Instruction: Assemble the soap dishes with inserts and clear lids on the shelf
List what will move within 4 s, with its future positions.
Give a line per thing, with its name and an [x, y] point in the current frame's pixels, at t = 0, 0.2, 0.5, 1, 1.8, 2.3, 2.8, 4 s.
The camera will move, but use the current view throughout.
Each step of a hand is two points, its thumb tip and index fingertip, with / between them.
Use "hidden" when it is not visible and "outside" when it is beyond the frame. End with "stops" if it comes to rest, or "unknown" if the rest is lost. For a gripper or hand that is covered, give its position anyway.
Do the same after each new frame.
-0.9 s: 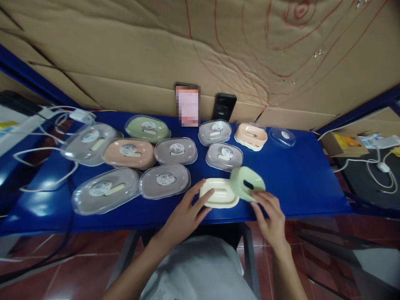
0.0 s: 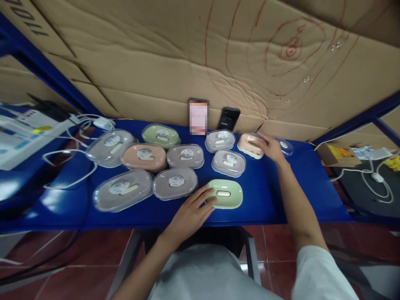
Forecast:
small green soap dish insert: [225, 193] [223, 191] [223, 188] [220, 191] [278, 174] [283, 163] stops
small clear lid: [252, 142] [266, 142] [244, 188] [223, 190] [281, 173] [285, 162] stops
small peach soap dish insert: [251, 145] [251, 145] [251, 145] [251, 145] [251, 145] [252, 149] [227, 201] [233, 195]
small cream soap dish base: [249, 153] [249, 153] [249, 153] [249, 153] [249, 153] [247, 156] hidden [214, 204]
left hand: [212, 208]/[217, 201] [212, 208]/[219, 197] [213, 208]/[215, 186] [213, 208]/[217, 191] [213, 208]/[221, 193] [211, 206]/[219, 194] [214, 212]/[221, 192] [204, 221]/[211, 208]
right hand: [255, 137]/[258, 133] [266, 156]/[271, 147] [247, 206]/[253, 193] [230, 209]/[230, 196] [281, 188]/[289, 179] [253, 160]/[254, 155] [236, 220]/[234, 208] [242, 213]/[241, 205]

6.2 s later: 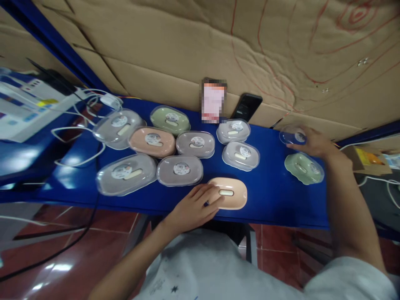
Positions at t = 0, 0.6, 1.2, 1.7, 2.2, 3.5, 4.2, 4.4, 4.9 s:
small green soap dish insert: [304, 167] [304, 167] [304, 167] [296, 169] [276, 158] [273, 156] [279, 172] stops
small clear lid: [306, 167] [306, 167] [306, 167] [297, 167] [280, 147] [285, 143] stops
small clear lid: [294, 137] [223, 190] [224, 192] [227, 192] [227, 192] [227, 192] [227, 192] [227, 192] hidden
small grey soap dish insert: [241, 156] [241, 156] [241, 156] [241, 156] [241, 156] [241, 156] [244, 161] [240, 167] [257, 197]
small cream soap dish base: hidden hidden hidden hidden hidden hidden [242, 170] [239, 177] [257, 210]
medium clear lid: [196, 142] [196, 142] [196, 142] [196, 142] [199, 139] [199, 129] stops
medium grey soap dish insert: [195, 145] [195, 145] [195, 145] [195, 145] [195, 145] [204, 146] [204, 150] [194, 152] [194, 152]
left hand: [215, 207]/[223, 198] [218, 211]/[222, 197] [218, 208]/[221, 198] [190, 172]/[195, 157] [209, 156]/[216, 132] [208, 152]/[211, 147] [214, 149]/[216, 147] [219, 158]/[226, 149] [248, 217]/[260, 198]
right hand: [286, 146]/[295, 135] [225, 210]/[222, 192] [223, 210]/[218, 200] [296, 176]/[297, 162] [274, 145]/[275, 141] [273, 153]/[270, 143] [252, 171]/[245, 163] [253, 168]/[246, 158] [243, 155]/[246, 162]

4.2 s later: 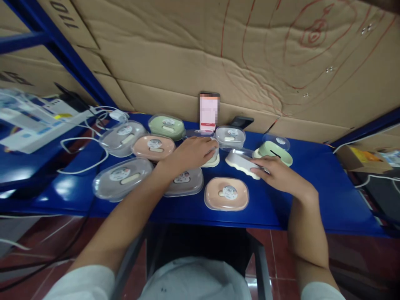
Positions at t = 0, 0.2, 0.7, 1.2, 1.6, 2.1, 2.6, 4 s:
small peach soap dish insert: [226, 193] [226, 193] hidden hidden hidden hidden hidden [230, 181]
small clear lid: [227, 193] [227, 193] hidden hidden hidden hidden hidden [230, 178]
small grey soap dish insert: [242, 162] [238, 167] [257, 192] [261, 190] [260, 192] [260, 193] [261, 193] [267, 184]
small cream soap dish base: [241, 170] [238, 177] [259, 205] [261, 203] [261, 206] [260, 208] [260, 208] hidden
small clear lid: [244, 155] [236, 154] [245, 153] [247, 170] stops
medium grey soap dish insert: [203, 152] [193, 153] stops
left hand: [212, 150]/[214, 150] [217, 159]/[224, 151] [251, 214]/[261, 192] [250, 208]/[253, 196] [249, 211]/[254, 198] [249, 211]/[255, 198] [249, 210]/[254, 198] [227, 196]/[235, 180]
right hand: [251, 170]/[243, 163] [251, 165]/[244, 158] [241, 156]/[245, 164] [250, 147]/[242, 137] [250, 125]/[249, 123] [241, 107]/[245, 114] unknown

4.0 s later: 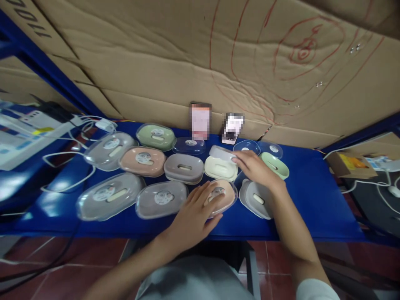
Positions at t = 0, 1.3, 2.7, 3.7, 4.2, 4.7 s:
small peach soap dish insert: [221, 196] [232, 196] [226, 192] stops
small cream soap dish base: hidden [234, 221] [219, 211] stops
small clear lid: [220, 193] [276, 189] [269, 191] stops
small grey soap dish insert: [256, 199] [287, 193] [279, 197] stops
small grey soap dish insert: [223, 154] [270, 147] stops
medium clear lid: [162, 198] [162, 198] [170, 202] [169, 188] [174, 190] [174, 190]
medium grey soap dish insert: [161, 201] [161, 201] [169, 205] [163, 193] stops
medium cream soap dish base: hidden hidden hidden [176, 214] [168, 215] [168, 215]
large clear lid: [143, 158] [143, 158] [143, 158] [143, 158] [135, 160] [136, 158]
left hand: [217, 211]/[225, 195] [225, 214]/[235, 211] [165, 214]/[165, 200] [163, 218]/[172, 212] [120, 212]/[111, 198] [113, 207]/[102, 190]
right hand: [234, 159]/[228, 155] [285, 210]/[283, 199] [194, 178]/[191, 172] [195, 191]/[182, 185] [142, 171]/[137, 158] [144, 180]/[142, 170]

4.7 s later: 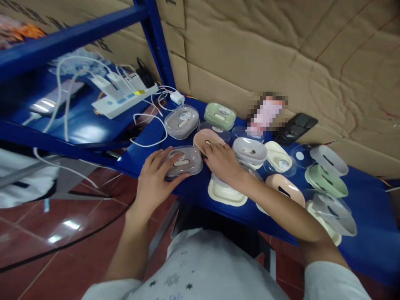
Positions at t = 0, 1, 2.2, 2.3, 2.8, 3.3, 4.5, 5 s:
large clear lid: [181, 160] [169, 147] [179, 151] stops
large grey soap dish insert: [183, 163] [185, 150] [241, 152] [241, 152] [241, 152] [241, 152] [247, 150] [249, 150]
large clear lid: [221, 112] [221, 112] [220, 112] [219, 112] [220, 112] [222, 103] [228, 105] [228, 105]
large clear lid: [182, 119] [182, 119] [182, 119] [182, 119] [184, 115] [181, 114] [192, 121] [196, 121]
large grey soap dish insert: [182, 122] [182, 122] [182, 122] [182, 122] [182, 122] [189, 119] [247, 127] [247, 127]
left hand: [186, 171]/[181, 154] [175, 143]/[172, 136] [194, 164]/[189, 148] [183, 150]/[179, 135] [187, 117]/[179, 110] [179, 112]/[183, 106] [192, 131]/[195, 123] [226, 206]/[236, 200]
right hand: [207, 156]/[205, 146] [198, 167]/[185, 155] [222, 118]/[222, 105] [223, 119]/[224, 108] [217, 124]/[216, 125] [216, 112]/[214, 113] [245, 160]/[241, 149] [284, 210]/[284, 194]

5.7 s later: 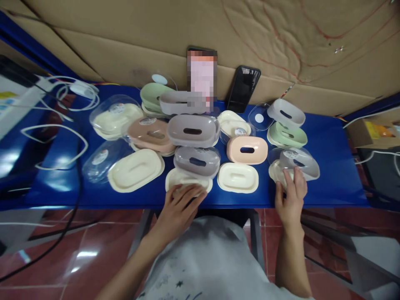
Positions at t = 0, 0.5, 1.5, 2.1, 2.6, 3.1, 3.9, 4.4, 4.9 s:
small peach soap dish insert: [248, 150] [248, 150] [237, 179] [234, 190] [232, 189] [232, 187] [235, 184] [282, 175] [331, 165]
small clear lid: [238, 131] [238, 131] [238, 131] [238, 131] [244, 155] [235, 186] [237, 183] [284, 174] [334, 165]
medium cream soap dish base: [188, 182] [180, 181] [178, 183] [178, 183] [178, 183] [178, 183] [178, 183] [184, 186] [192, 194]
left hand: [195, 202]/[209, 194] [182, 200]/[196, 192] [223, 197]/[234, 185] [224, 206]/[229, 199] [220, 205]/[226, 198] [220, 201]/[228, 189] [220, 200]/[230, 190] [186, 200]/[190, 195] [191, 206]/[191, 193]
right hand: [275, 185]/[281, 171] [249, 180]/[243, 167] [238, 198]/[227, 189] [253, 162]/[244, 150] [253, 169]/[246, 158] [241, 204]/[236, 193] [238, 200]/[240, 189] unknown

